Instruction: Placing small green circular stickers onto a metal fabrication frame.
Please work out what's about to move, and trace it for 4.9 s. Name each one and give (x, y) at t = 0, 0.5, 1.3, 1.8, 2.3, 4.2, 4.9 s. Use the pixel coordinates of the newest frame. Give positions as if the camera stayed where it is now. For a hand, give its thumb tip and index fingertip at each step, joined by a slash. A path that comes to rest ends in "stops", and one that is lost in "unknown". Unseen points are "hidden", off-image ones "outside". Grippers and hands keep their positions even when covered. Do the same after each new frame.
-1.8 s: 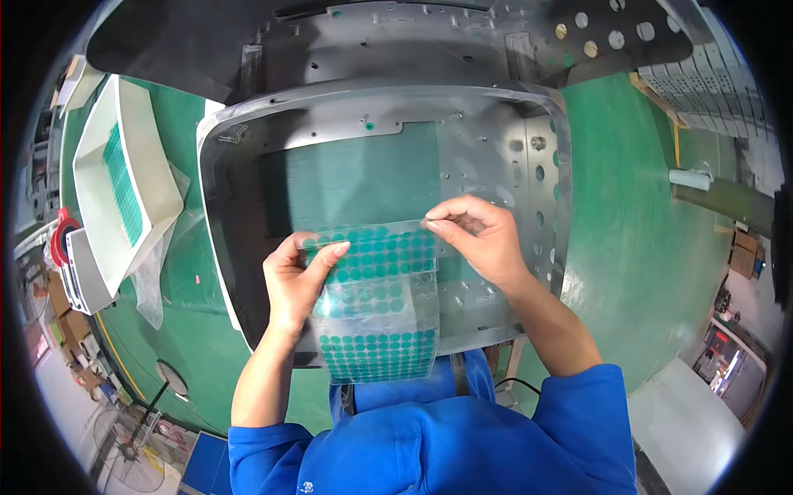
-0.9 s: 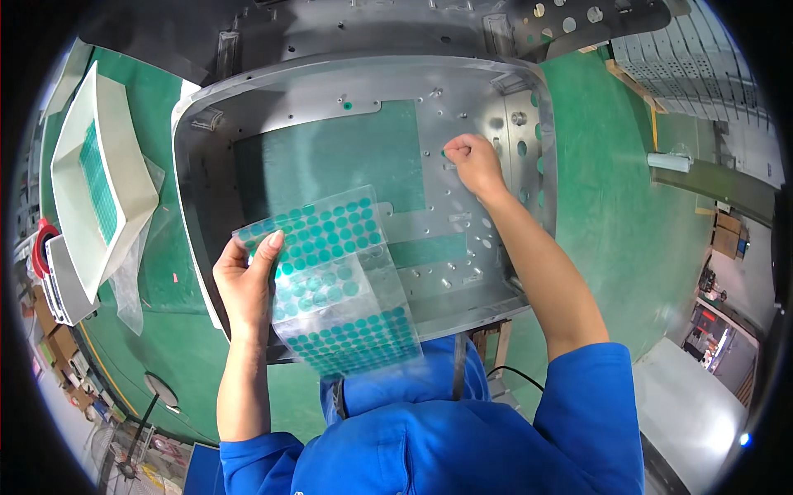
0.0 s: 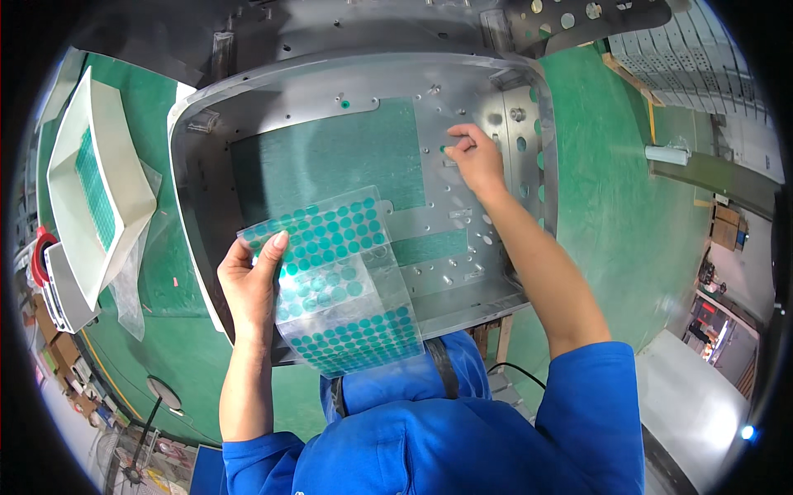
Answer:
clear sheet of green dot stickers: (335, 285) (319, 314) (332, 378) (333, 354) stops
small green round sticker: hidden hidden (338, 320) (372, 205) stops
left hand: (282, 238)/(277, 232) (279, 293)/(268, 286) (310, 348)/(303, 349) (308, 345)/(301, 344) stops
right hand: (446, 151)/(452, 143) (355, 260)/(341, 231) (346, 326)/(343, 328) (376, 207)/(376, 204) stops

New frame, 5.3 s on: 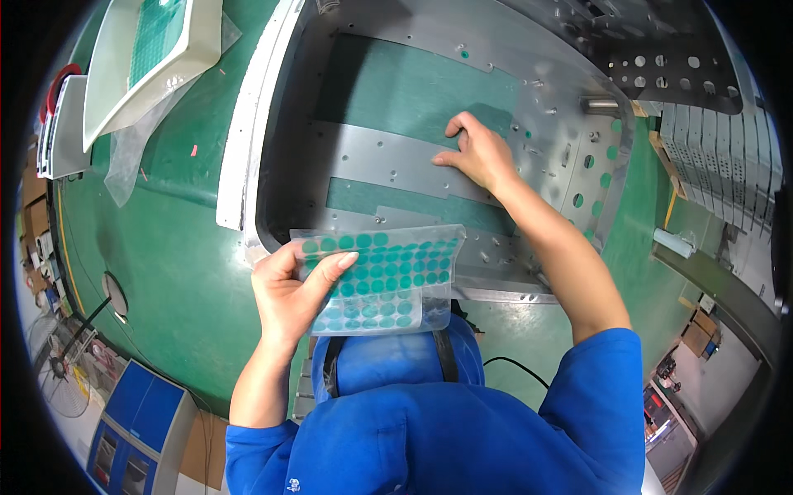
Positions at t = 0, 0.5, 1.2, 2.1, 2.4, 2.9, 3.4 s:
clear sheet of green dot stickers: (380, 280) (375, 339) (394, 353) (415, 333) (416, 333) (417, 332) (387, 349)
small green round sticker: hidden hidden (405, 311) (443, 184) stops
left hand: (346, 258)/(337, 253) (349, 318)/(337, 308) (373, 326)/(366, 319) (383, 322)/(374, 316) (385, 321)/(377, 315) (384, 321)/(375, 315) (363, 330)/(357, 320)
right hand: (447, 156)/(451, 137) (411, 310)/(405, 297) (424, 314)/(424, 310) (453, 183)/(453, 180) (452, 184)/(454, 181) (450, 184)/(452, 171) (399, 325)/(389, 313)

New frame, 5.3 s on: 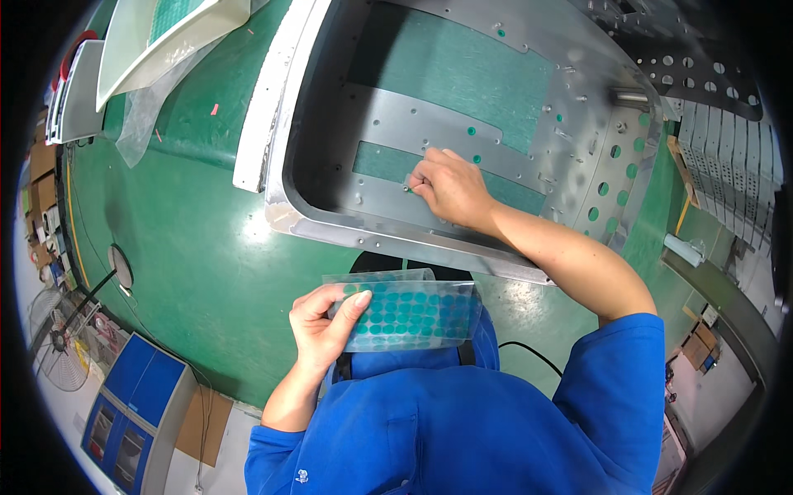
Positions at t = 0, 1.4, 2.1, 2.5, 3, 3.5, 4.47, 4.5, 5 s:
clear sheet of green dot stickers: (409, 313) (416, 310) (407, 308) (378, 300) (354, 279) (352, 257) (399, 231) stops
small green round sticker: hidden hidden hidden hidden (339, 230) (333, 207) hidden hidden hidden
left hand: (365, 297)/(361, 294) (376, 294)/(374, 290) (361, 294)/(357, 291) (337, 278)/(330, 267) (324, 250)/(320, 242) (322, 228)/(319, 219) (347, 226)/(343, 216) stops
right hand: (420, 187)/(420, 184) (419, 188)/(418, 186) (420, 182)/(418, 165) (370, 266)/(359, 250) (364, 231)/(355, 220) (359, 208)/(357, 200) (366, 44)/(373, 43) stops

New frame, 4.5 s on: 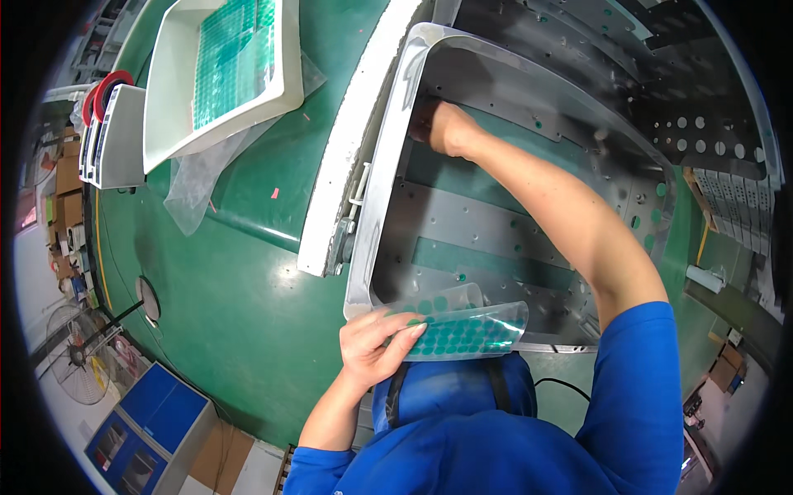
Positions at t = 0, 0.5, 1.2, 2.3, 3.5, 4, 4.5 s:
clear sheet of green dot stickers: (461, 329) (460, 330) hidden (461, 328) (451, 351) (522, 398) (572, 399)
right hand: (414, 132)/(417, 128) (415, 131)/(416, 126) (414, 132)/(416, 128) (418, 133)/(420, 131) (472, 227)/(456, 205) (538, 375)/(533, 365) (622, 338)/(634, 333)

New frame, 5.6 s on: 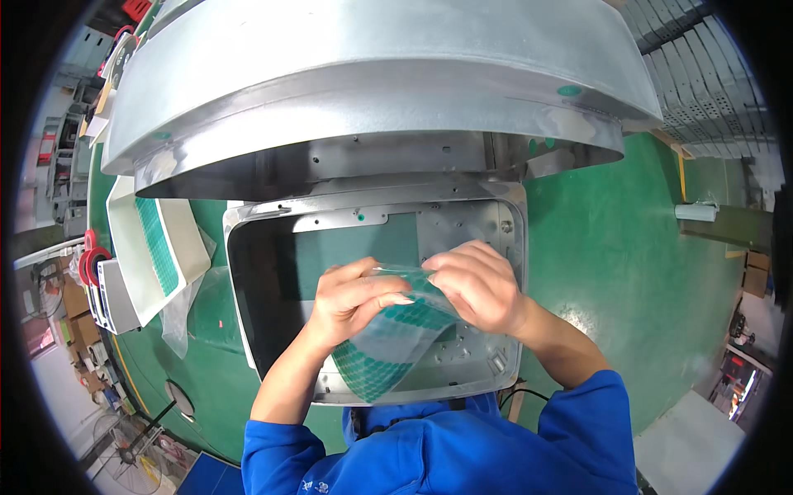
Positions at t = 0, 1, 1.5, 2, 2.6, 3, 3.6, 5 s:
clear sheet of green dot stickers: (390, 332) (395, 305) (400, 315) (404, 314) (392, 317) (352, 321) (295, 315) (304, 315)
small green round sticker: (426, 273) (449, 210) (456, 191) (454, 189) (454, 193) (424, 195) hidden hidden
left hand: (406, 300)/(406, 284) (397, 280)/(391, 274) (391, 291)/(386, 284) (396, 292)/(392, 285) (388, 308)/(385, 298) (341, 318)/(332, 306) (297, 302)/(291, 290) (299, 304)/(295, 296)
right hand: (440, 278)/(443, 273) (444, 228)/(445, 219) (467, 189)/(470, 192) (464, 190)/(465, 187) (463, 187)/(462, 177) (345, 296)/(338, 287) (299, 279)/(298, 274) (309, 283)/(306, 276)

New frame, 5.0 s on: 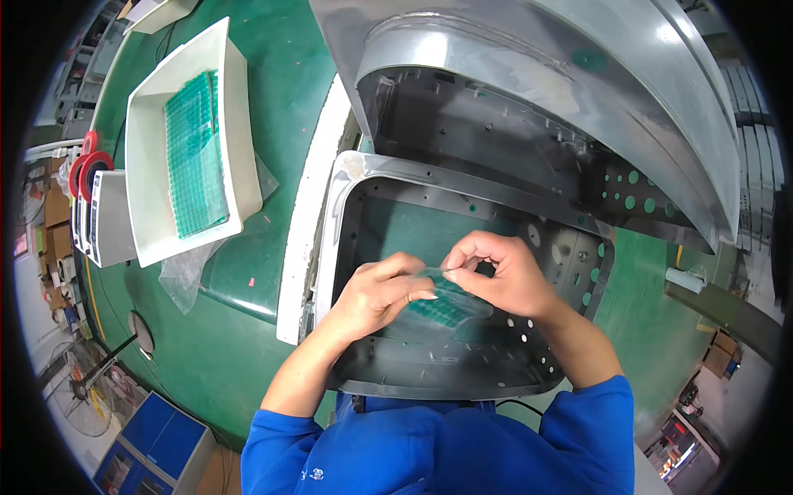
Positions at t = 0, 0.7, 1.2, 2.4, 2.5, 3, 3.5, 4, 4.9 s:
clear sheet of green dot stickers: (440, 309) (438, 296) (435, 300) (402, 355) (354, 385) (227, 410) (269, 345) (295, 225) (449, 401)
gray metal frame with cutouts: (465, 280) (465, 280) (465, 280) (465, 280) (465, 280) (454, 368) (493, 241) (471, 295) (486, 345)
small green round sticker: (442, 272) (439, 254) (432, 177) (430, 174) (430, 174) hidden hidden hidden hidden
left hand: (426, 294)/(432, 286) (424, 277)/(424, 264) (423, 287)/(420, 275) (355, 347)/(351, 342) (277, 373)/(279, 368) (183, 404)/(187, 398) (257, 276)/(269, 255) (306, 228)/(321, 207) (446, 346)/(445, 341)
right hand: (456, 275)/(455, 266) (455, 245)/(455, 243) (444, 173)/(444, 169) (433, 162)/(436, 154) (472, 192)/(474, 184) (493, 453)/(505, 440) (619, 279)/(606, 265) (597, 283)/(572, 283) (470, 355)/(465, 338)

